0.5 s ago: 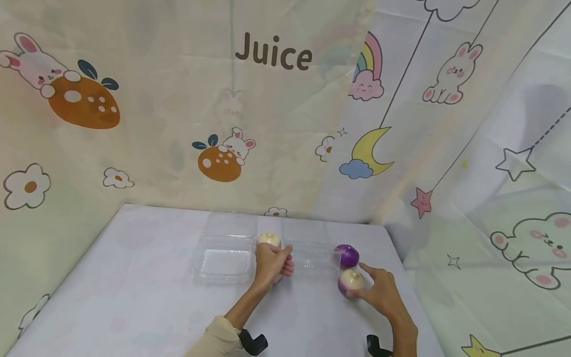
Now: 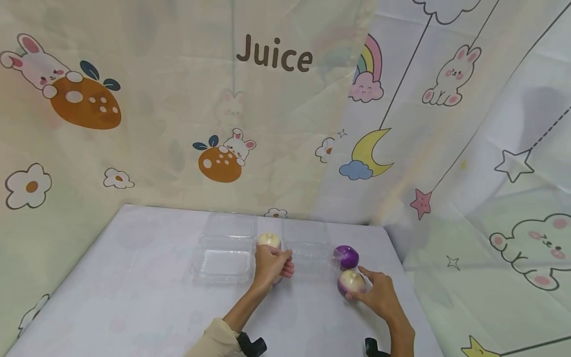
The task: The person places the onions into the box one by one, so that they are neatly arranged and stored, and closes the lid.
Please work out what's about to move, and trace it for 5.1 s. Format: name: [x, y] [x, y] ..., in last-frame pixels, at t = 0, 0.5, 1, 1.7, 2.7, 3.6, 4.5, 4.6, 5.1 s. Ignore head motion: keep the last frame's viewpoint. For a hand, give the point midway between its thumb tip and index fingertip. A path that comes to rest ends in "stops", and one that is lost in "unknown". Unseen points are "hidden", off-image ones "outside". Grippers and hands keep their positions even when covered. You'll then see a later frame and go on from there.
left hand: [293, 257] [293, 261] [292, 268] [291, 276] [291, 282] stops

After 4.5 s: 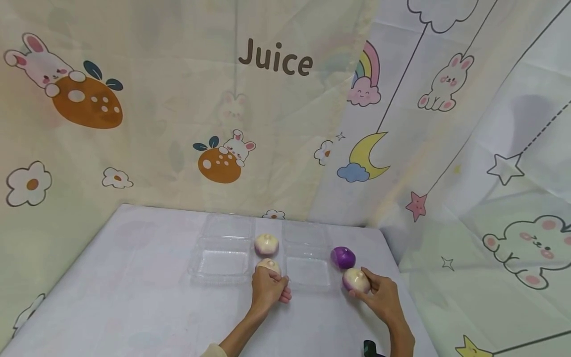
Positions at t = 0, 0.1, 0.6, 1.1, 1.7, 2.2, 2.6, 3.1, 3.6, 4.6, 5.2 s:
cream and purple onion: [356, 282] [356, 281] [357, 279] [357, 276] [355, 276] [354, 276] [350, 275] [344, 273] [341, 272] [332, 270] [328, 271]
right hand: [359, 281] [360, 281] [361, 279] [360, 276] [359, 277] [357, 277] [354, 275] [348, 274] [344, 273] [334, 272] [330, 273]

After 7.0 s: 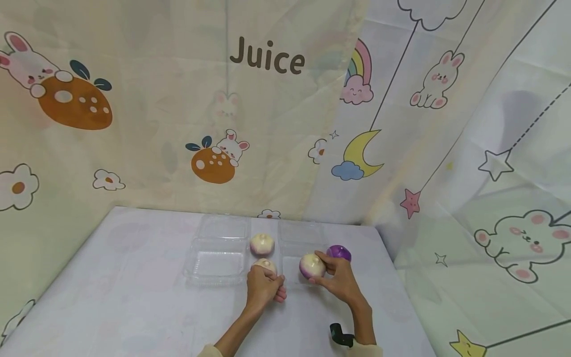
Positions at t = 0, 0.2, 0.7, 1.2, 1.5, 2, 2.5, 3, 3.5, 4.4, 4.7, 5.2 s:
cream and purple onion: [312, 267] [311, 267] [309, 268] [308, 268] [307, 267] [304, 265] [300, 264] [298, 264] [298, 266] stops
right hand: [314, 268] [313, 268] [312, 268] [309, 268] [308, 268] [305, 266] [302, 265] [299, 265] [299, 267] stops

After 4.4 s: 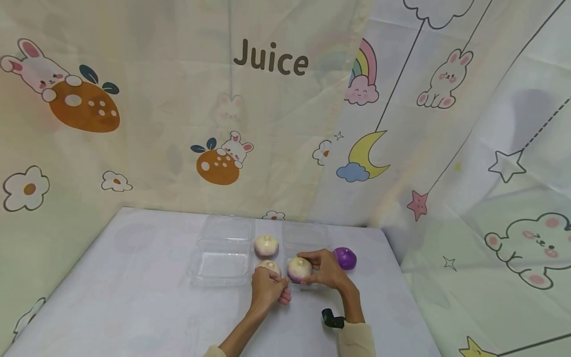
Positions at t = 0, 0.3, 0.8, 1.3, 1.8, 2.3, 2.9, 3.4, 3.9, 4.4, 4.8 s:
right hand: [300, 272] [300, 272] [300, 271] [300, 271] [300, 270] [302, 269] [307, 267] [308, 267] [312, 265] [312, 264] [315, 262]

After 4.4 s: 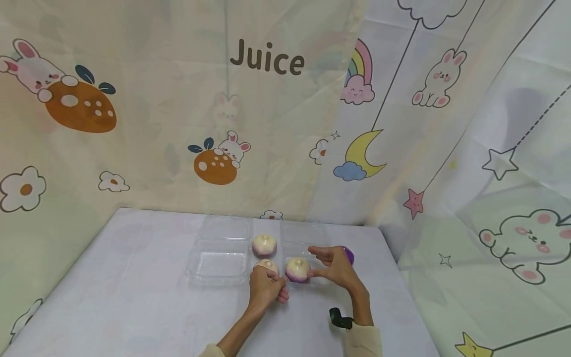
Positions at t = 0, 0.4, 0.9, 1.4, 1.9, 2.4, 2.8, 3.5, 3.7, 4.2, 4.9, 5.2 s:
right hand: [310, 263] [313, 260] [319, 257] [325, 256] [332, 253] [338, 253] [340, 252] [346, 252] [347, 252] [349, 254] stops

